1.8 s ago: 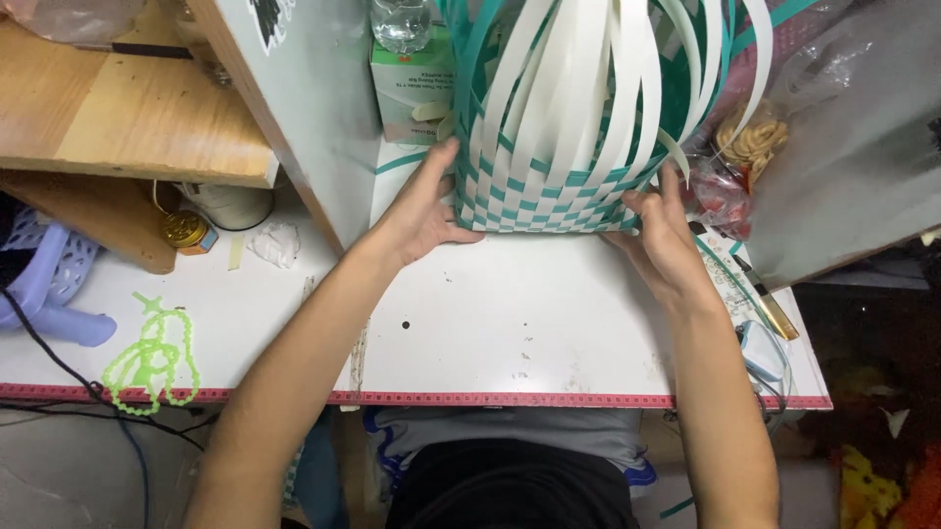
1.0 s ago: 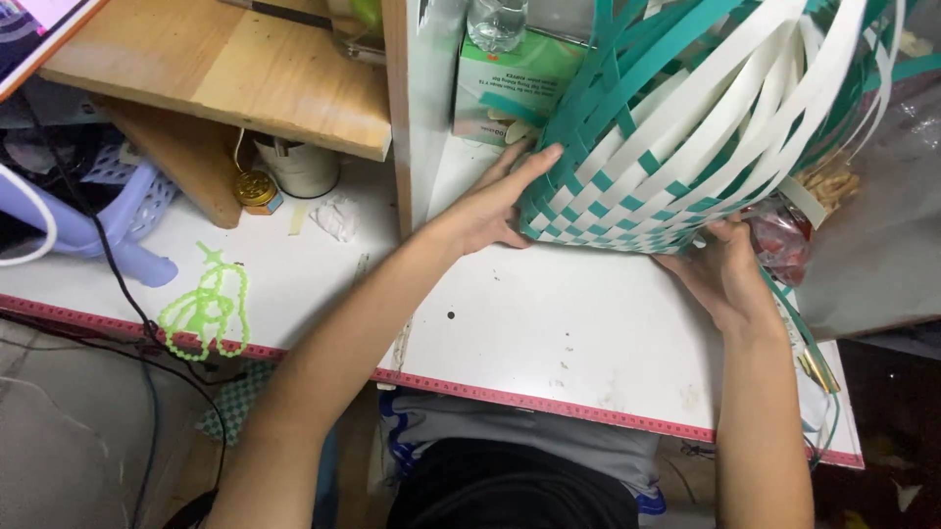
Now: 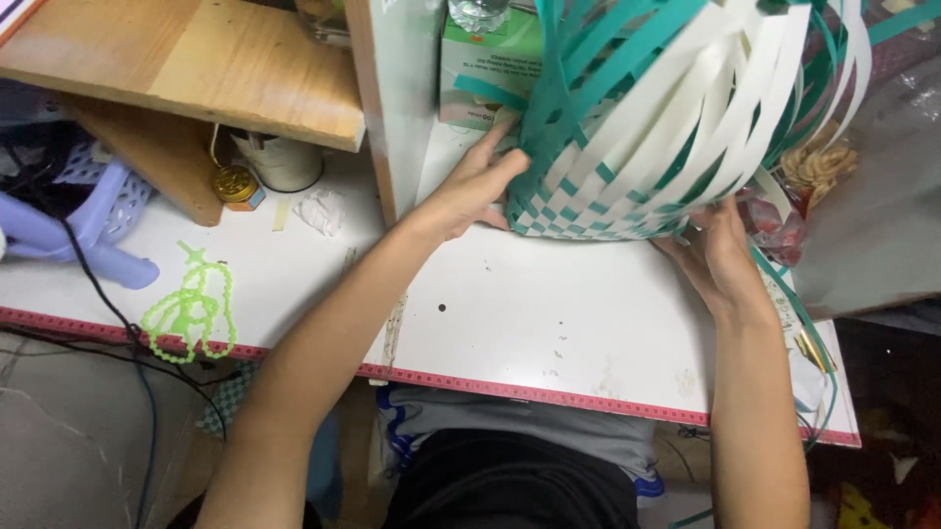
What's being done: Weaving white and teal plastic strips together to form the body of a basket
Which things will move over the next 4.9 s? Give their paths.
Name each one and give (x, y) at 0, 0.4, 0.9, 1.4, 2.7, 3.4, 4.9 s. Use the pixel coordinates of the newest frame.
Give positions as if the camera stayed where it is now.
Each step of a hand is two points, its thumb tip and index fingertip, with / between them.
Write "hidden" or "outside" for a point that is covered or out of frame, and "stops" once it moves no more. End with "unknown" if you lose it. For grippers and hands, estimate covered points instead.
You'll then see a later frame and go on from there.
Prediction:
teal and white woven basket: (640, 125) (638, 131) (641, 130) (654, 130) (651, 135) (661, 126) (654, 121)
left hand: (537, 150)/(513, 111) (531, 151)/(515, 107) (523, 155)/(519, 97) (537, 149)/(519, 112) (534, 152)/(534, 120) (552, 91)/(522, 74) (542, 45)/outside
right hand: (688, 209)/(710, 147) (698, 194)/(726, 153) (698, 194)/(727, 150) (720, 180)/(752, 137) (714, 202)/(752, 157) (792, 172)/(749, 138) (764, 169)/(762, 134)

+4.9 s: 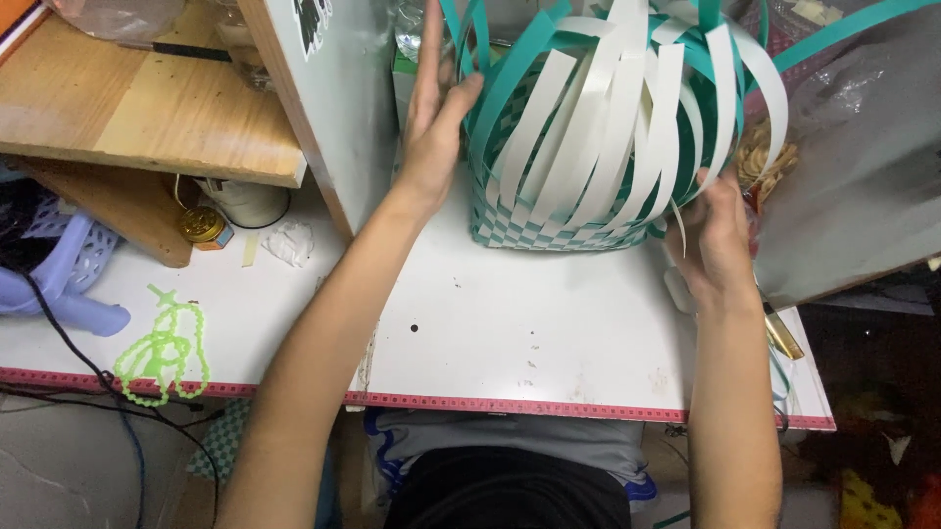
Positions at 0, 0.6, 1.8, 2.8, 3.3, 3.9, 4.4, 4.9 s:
left hand: (474, 74)/(430, 2) (478, 83)/(502, 52) (461, 150)/(483, 69) (493, 186)/(521, 188) (514, 224)/(498, 209) (546, 291)/(525, 241) (575, 224)/(587, 199) (552, 192)/(555, 184)
right hand: (697, 171)/(693, 139) (694, 180)/(732, 114) (705, 170)/(727, 136) (693, 157)/(708, 129) (689, 163)/(706, 140) (691, 166)/(709, 140) (690, 166)/(712, 142) (673, 174)/(705, 143)

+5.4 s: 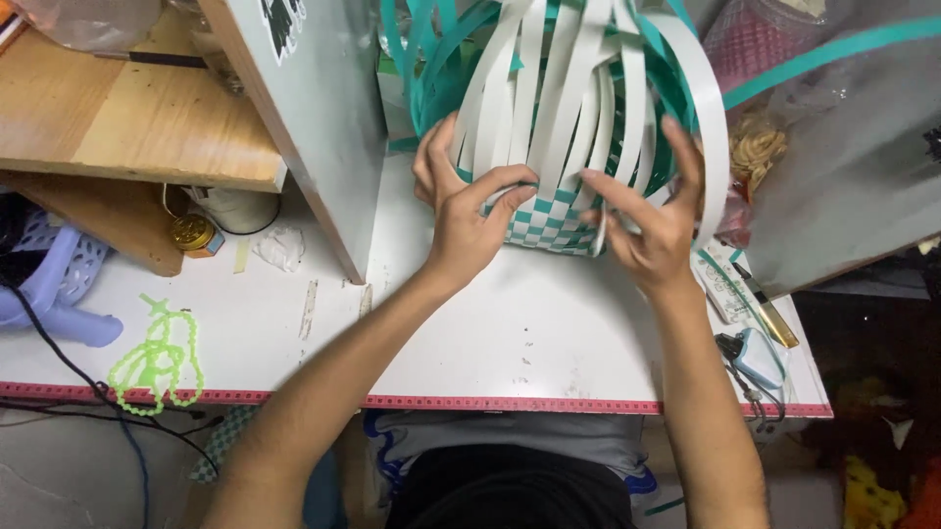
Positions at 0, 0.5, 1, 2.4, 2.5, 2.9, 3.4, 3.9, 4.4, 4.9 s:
left hand: (530, 182)/(530, 176) (525, 179)/(525, 176) (514, 178)/(517, 179) (570, 186)/(586, 184) (573, 178)/(596, 179) (570, 188)/(578, 191) (580, 189)/(581, 198) (582, 185)/(581, 194) (584, 192)/(582, 200) (588, 194)/(589, 197)
right hand: (581, 215)/(587, 178) (593, 171)/(599, 135) (593, 184)/(589, 132) (600, 167)/(610, 166) (605, 168)/(617, 170) (603, 179)/(609, 178) (624, 254)/(620, 258) (624, 323)/(668, 295) (611, 261)/(587, 290) (590, 218)/(570, 239)

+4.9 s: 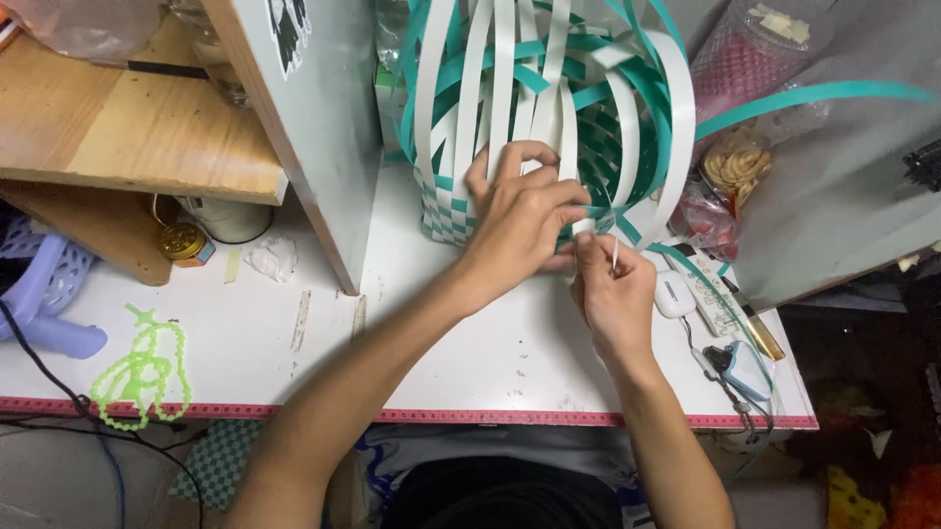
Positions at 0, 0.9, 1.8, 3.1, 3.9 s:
left hand: (585, 209)/(586, 212) (589, 203)/(568, 218) (583, 200)/(573, 206) (600, 212)/(596, 211) (567, 212)/(585, 216)
right hand: (586, 233)/(566, 252) (595, 230)/(572, 250) (595, 227)/(571, 237) (622, 164)/(626, 167) (709, 50)/(724, 71)

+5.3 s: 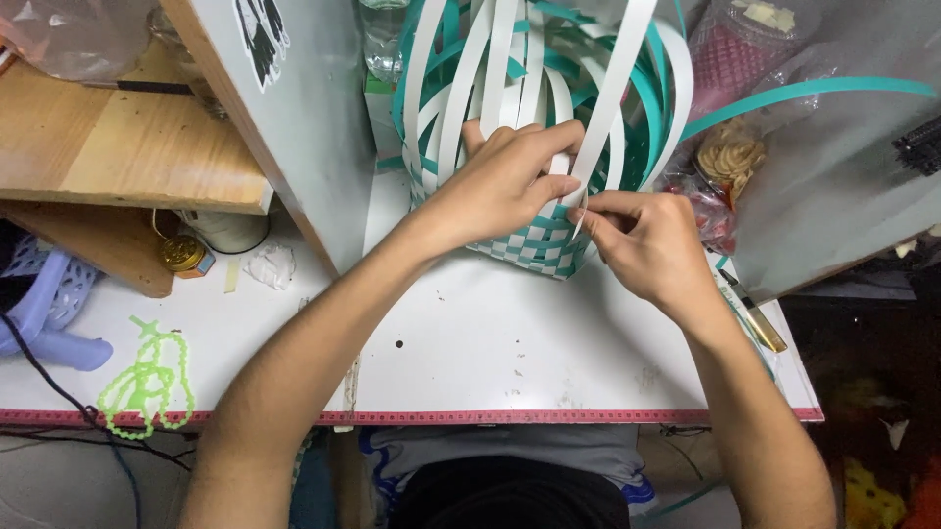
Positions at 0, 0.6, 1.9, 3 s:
left hand: (568, 184)/(585, 164) (572, 163)/(554, 174) (599, 178)/(594, 179) (584, 199)/(594, 200)
right hand: (584, 212)/(578, 211) (548, 300)/(559, 259) (607, 219)/(619, 210) (614, 173)/(619, 177)

